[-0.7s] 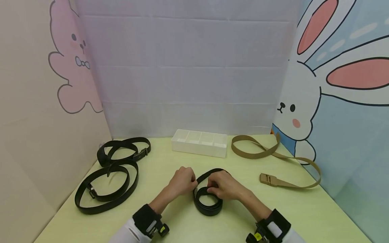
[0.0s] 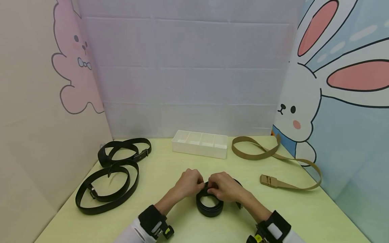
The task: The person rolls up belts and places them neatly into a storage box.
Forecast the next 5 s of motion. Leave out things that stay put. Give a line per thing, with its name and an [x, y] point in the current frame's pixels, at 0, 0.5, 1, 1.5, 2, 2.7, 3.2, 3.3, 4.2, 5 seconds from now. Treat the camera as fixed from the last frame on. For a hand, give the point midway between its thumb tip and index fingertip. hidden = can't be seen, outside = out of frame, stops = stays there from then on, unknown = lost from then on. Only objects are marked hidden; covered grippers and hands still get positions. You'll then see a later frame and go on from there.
left hand: [203, 186] [198, 192] [197, 196] [196, 198] [194, 196] [196, 191] [201, 195] [202, 194] [201, 191] [199, 190]
right hand: [208, 191] [208, 191] [208, 191] [208, 191] [208, 192] [208, 192] [207, 192] [207, 192] [212, 183] [218, 187]

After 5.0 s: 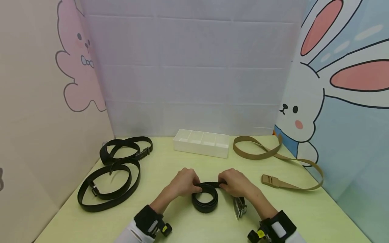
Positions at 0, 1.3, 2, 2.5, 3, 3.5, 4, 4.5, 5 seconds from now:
black belt with silver buckle: [205, 200] [201, 201] [207, 203] [210, 206] [211, 206] [219, 202] [224, 201] [219, 190] [219, 193]
left hand: [200, 189] [196, 186] [200, 188] [203, 190] [204, 187] [212, 194] [220, 206] [226, 221] [216, 217]
right hand: [219, 187] [217, 194] [208, 186] [209, 188] [211, 188] [218, 184] stops

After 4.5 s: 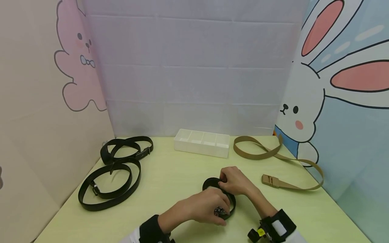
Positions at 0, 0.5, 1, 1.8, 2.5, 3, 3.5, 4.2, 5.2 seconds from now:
black belt with silver buckle: [219, 190] [219, 192] [216, 197] [213, 194] [212, 196] stops
left hand: [226, 221] [216, 217] [203, 216] [194, 193] [198, 185] [202, 182] [195, 186] [199, 183] [201, 183]

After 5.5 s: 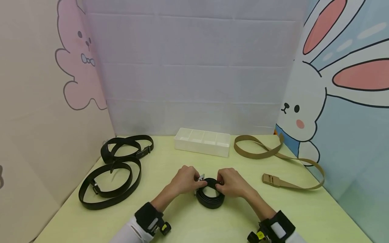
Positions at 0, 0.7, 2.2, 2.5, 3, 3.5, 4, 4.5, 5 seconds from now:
black belt with silver buckle: [210, 195] [208, 196] [211, 186] [213, 174] [215, 162] [213, 158] [213, 157] [219, 147] [222, 133]
left hand: [201, 185] [198, 184] [211, 173] [211, 166] [206, 154] [209, 155] [212, 158] [217, 149] [220, 137]
right hand: [217, 185] [215, 185] [214, 169] [216, 163] [218, 159] [217, 159] [217, 161] [221, 150] [223, 137]

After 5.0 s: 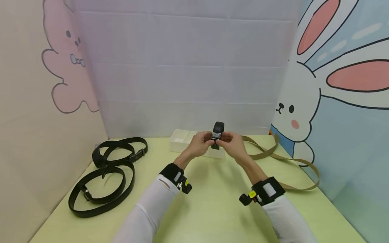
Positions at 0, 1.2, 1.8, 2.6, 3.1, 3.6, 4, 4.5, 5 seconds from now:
black belt with silver buckle: [217, 134] [218, 140] [214, 144] stops
tan canvas belt: [270, 154] [270, 154] [270, 154] [270, 154] [270, 154] [270, 154] [276, 156] [269, 157] [261, 162]
white divided storage box: [190, 140] [193, 145] [188, 149] stops
left hand: [215, 138] [215, 143] [213, 145] [213, 144] [233, 158] [239, 159] [241, 164] [241, 176] [233, 194]
right hand: [218, 138] [220, 144] [216, 145] [218, 148] [243, 155] [254, 157] [252, 162] [247, 176] [253, 187]

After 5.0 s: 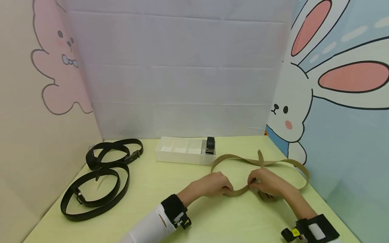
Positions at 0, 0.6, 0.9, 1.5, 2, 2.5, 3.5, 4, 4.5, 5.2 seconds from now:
tan canvas belt: [255, 163] [235, 169] [225, 169] [223, 169] [221, 170] [221, 171] [216, 171] [215, 170] [215, 170] [201, 169]
left hand: [229, 195] [186, 205] [172, 202] [200, 202] [195, 199] [196, 194] [189, 198] stops
right hand: [248, 187] [247, 189] [243, 190] [218, 198] [205, 194] [199, 191] [222, 176] [249, 182] [280, 181] [253, 191]

